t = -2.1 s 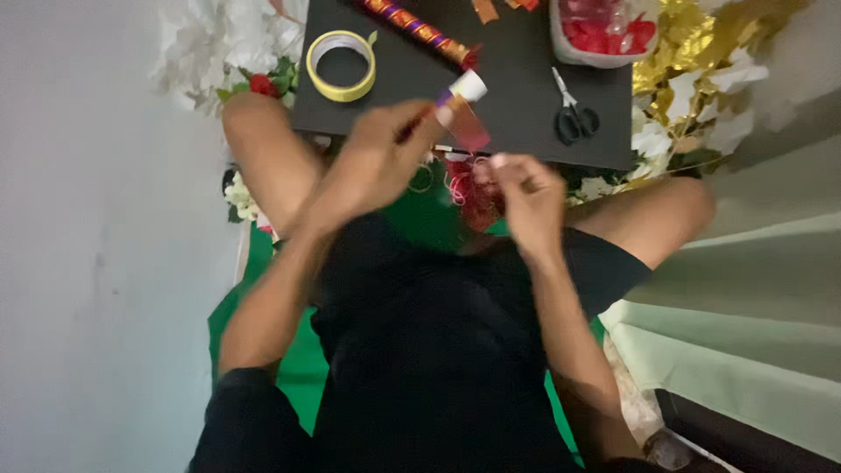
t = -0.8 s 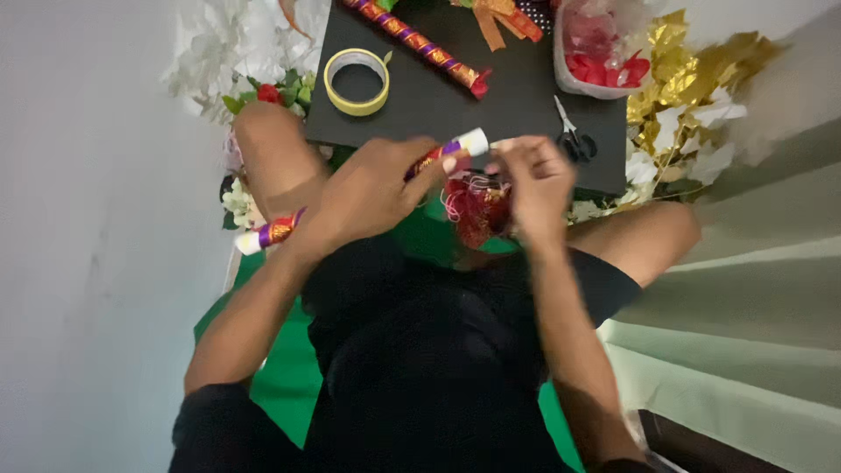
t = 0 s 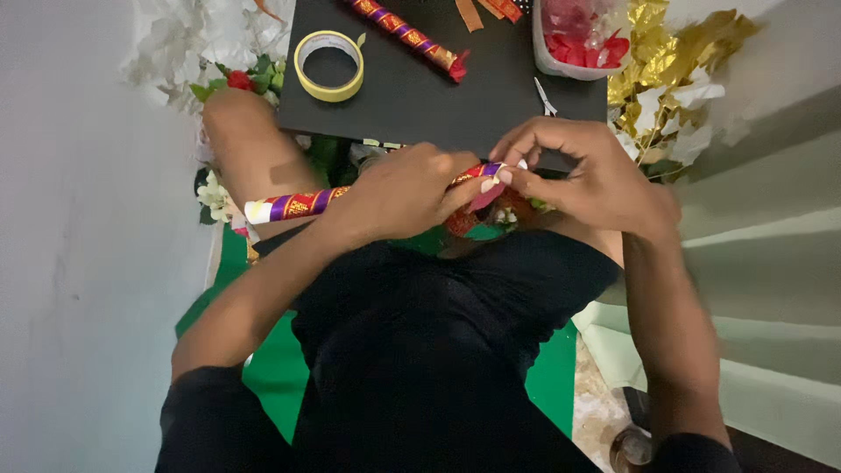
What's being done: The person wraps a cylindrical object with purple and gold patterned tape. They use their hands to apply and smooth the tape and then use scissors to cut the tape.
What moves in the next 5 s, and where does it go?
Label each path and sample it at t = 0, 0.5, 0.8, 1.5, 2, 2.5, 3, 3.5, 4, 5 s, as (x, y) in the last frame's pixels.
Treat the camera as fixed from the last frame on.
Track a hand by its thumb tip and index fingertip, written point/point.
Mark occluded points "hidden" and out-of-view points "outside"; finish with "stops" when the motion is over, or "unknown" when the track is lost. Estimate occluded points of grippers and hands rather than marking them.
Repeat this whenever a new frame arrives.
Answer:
purple, red and gold patterned tube: (386, 189) (388, 190) (389, 191) (392, 194) (392, 194) (420, 180) (437, 192) (455, 194) (468, 189) (463, 192)
orange and gold ribbon strip: (486, 196) (488, 195) (489, 194) (491, 197) (489, 192) (499, 147) (504, 140) (522, 136) (529, 133) (527, 131)
small piece of yellowish tape: (501, 172) (502, 172) (502, 172) (503, 170) (500, 168) (493, 124) hidden hidden hidden hidden
left hand: (481, 181)/(468, 190) (486, 180)/(472, 189) (484, 179)/(468, 193) (485, 181)/(476, 185) (483, 183)/(473, 188) (486, 133)/(487, 152) (490, 127)/(482, 170) (516, 116)/(496, 175) (514, 127)/(507, 181) (502, 115)/(497, 176)
right hand: (502, 176)/(500, 169) (502, 174)/(500, 167) (500, 178)/(500, 170) (505, 184)/(501, 157) (496, 178)/(488, 160) (512, 169)/(513, 129) (506, 142)/(514, 154) (512, 141)/(520, 149) (524, 142)/(529, 155) (524, 139)/(527, 150)

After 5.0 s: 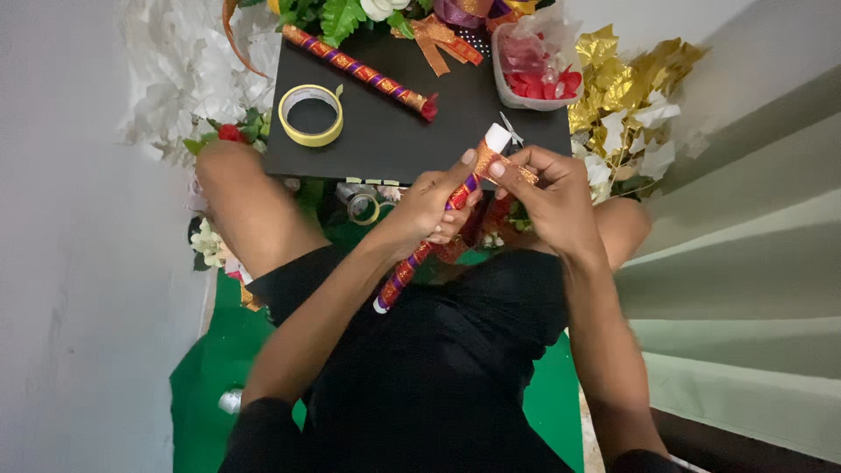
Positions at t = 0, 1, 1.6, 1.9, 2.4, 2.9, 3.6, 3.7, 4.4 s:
right hand: (491, 168)/(495, 177) (482, 159)/(483, 167) (487, 164)/(492, 175) (486, 168)/(488, 174) (480, 160)/(483, 166) (485, 155)/(488, 170) (484, 159)/(489, 175) (484, 159)/(490, 176) (473, 163)/(487, 175)

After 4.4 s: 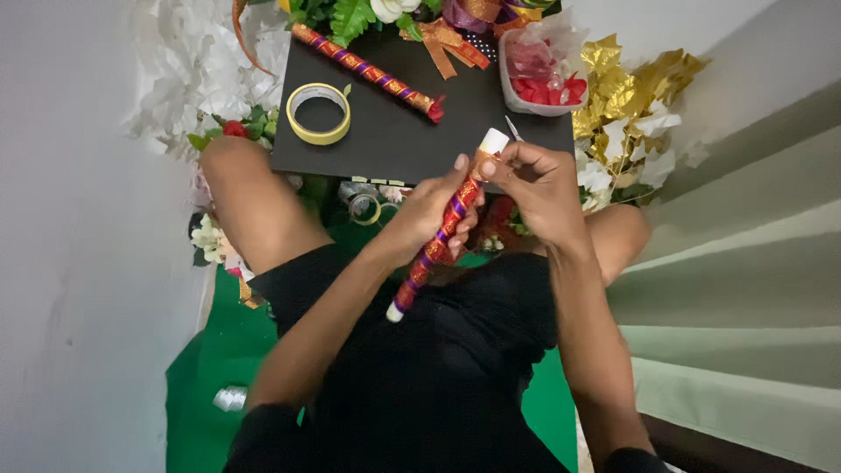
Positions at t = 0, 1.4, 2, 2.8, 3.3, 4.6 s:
purple, red and gold patterned tube: (445, 227) (342, 288) (356, 286) (384, 261) (426, 252) (391, 263)
orange and gold ribbon strip: (484, 164) (358, 212) (373, 213) (398, 185) (446, 174) (410, 191)
small piece of yellowish tape: (396, 183) (396, 183) (394, 184) (414, 193) (441, 188) (407, 194)
left hand: (464, 154)/(481, 203) (350, 214)/(369, 244) (365, 215)/(383, 242) (396, 192)/(411, 221) (443, 184)/(458, 213) (397, 190)/(418, 230)
right hand: (480, 164)/(493, 177) (392, 195)/(396, 202) (403, 187)/(404, 194) (427, 190)/(429, 192) (456, 182)/(460, 184) (428, 188)/(422, 188)

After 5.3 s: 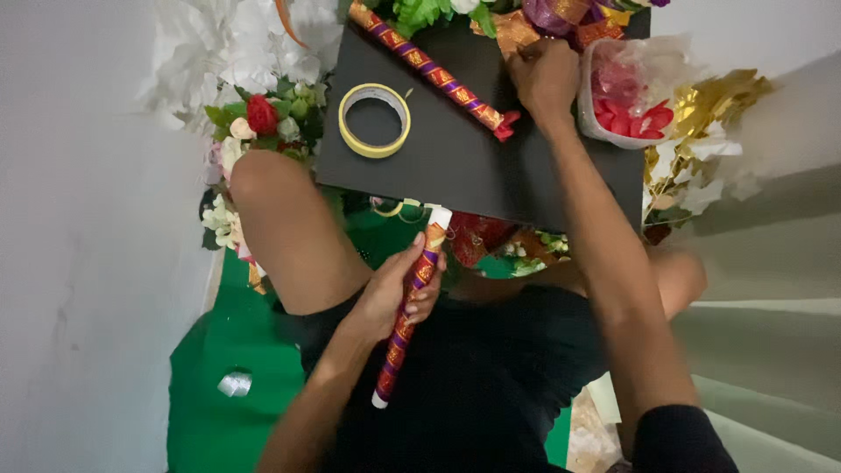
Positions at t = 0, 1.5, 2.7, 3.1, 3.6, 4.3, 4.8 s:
purple, red and gold patterned tube: (410, 307) (460, 289) (492, 293) (492, 294) (491, 297) (481, 299) (475, 287)
orange and gold ribbon strip: (435, 235) (506, 223) hidden hidden hidden hidden hidden
orange and gold ribbon strip: (520, 39) (548, 255) (568, 255) (569, 257) (571, 257) (563, 255) (550, 249)
left hand: (422, 235)/(443, 270) (494, 220)/(503, 257) (548, 250)/(531, 288) (548, 248)/(529, 290) (550, 246)/(526, 294) (556, 250)/(533, 286) (558, 267)/(528, 270)
right hand: (511, 56)/(521, 52) (543, 264)/(565, 224) (578, 243)/(580, 241) (578, 244)/(582, 243) (576, 243)/(580, 247) (568, 251)/(570, 227) (553, 250)/(555, 229)

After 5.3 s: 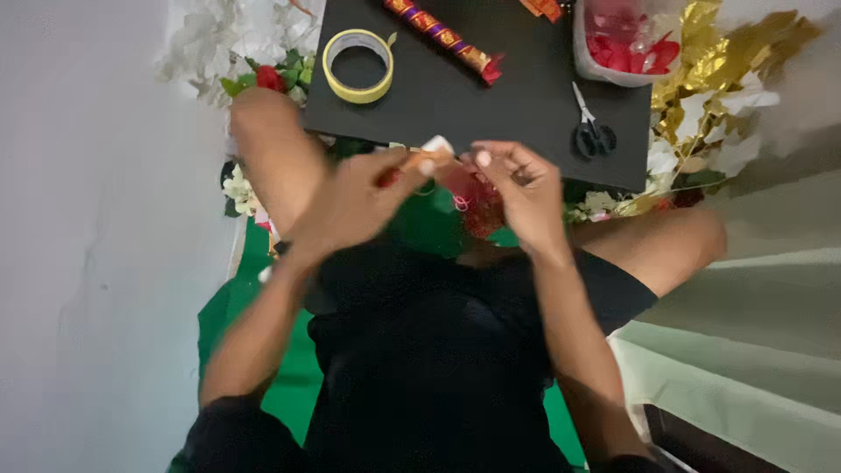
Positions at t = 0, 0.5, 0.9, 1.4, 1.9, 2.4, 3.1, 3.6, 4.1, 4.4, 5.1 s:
purple, red and gold patterned tube: (352, 210) (262, 224) (285, 224) (358, 214) (402, 209) (400, 211) (401, 211) (422, 209) (459, 214) (470, 218) (475, 228)
orange and gold ribbon strip: (447, 171) (341, 157) (372, 168) (469, 188) (520, 198) (516, 194) (513, 188) (529, 168) (540, 148) (546, 151) (551, 161)
small piece of yellowish tape: (415, 149) (415, 149) (413, 149) (500, 172) (525, 180) (519, 176) (513, 172) (526, 153) hidden hidden hidden
left hand: (431, 162)/(423, 187) (326, 160)/(315, 204) (352, 171)/(344, 201) (469, 185)/(457, 185) (515, 189)/(497, 197) (512, 186)/(490, 204) (511, 185)/(479, 205) (513, 171)/(491, 193) (524, 150)/(513, 190) (531, 140)/(528, 192) (540, 147)/(526, 211)
right hand: (475, 155)/(470, 144) (422, 156)/(420, 164) (420, 151)/(424, 155) (504, 166)/(509, 165) (533, 177)/(535, 175) (526, 179)/(529, 171) (523, 177)/(512, 161) (533, 178)/(531, 127) (542, 159)/(542, 170) (549, 157)/(549, 170) (550, 172)/(545, 158)

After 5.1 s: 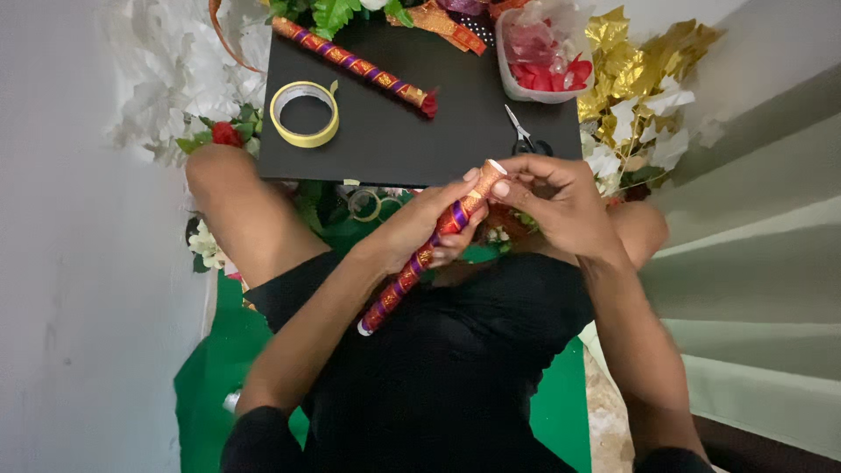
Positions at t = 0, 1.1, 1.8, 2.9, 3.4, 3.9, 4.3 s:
left hand: (477, 167)/(476, 226) (471, 159)/(467, 222) (480, 175)/(479, 227) (467, 162)/(461, 224) (467, 162)/(464, 233) (470, 167)/(468, 219) (460, 160)/(461, 219)

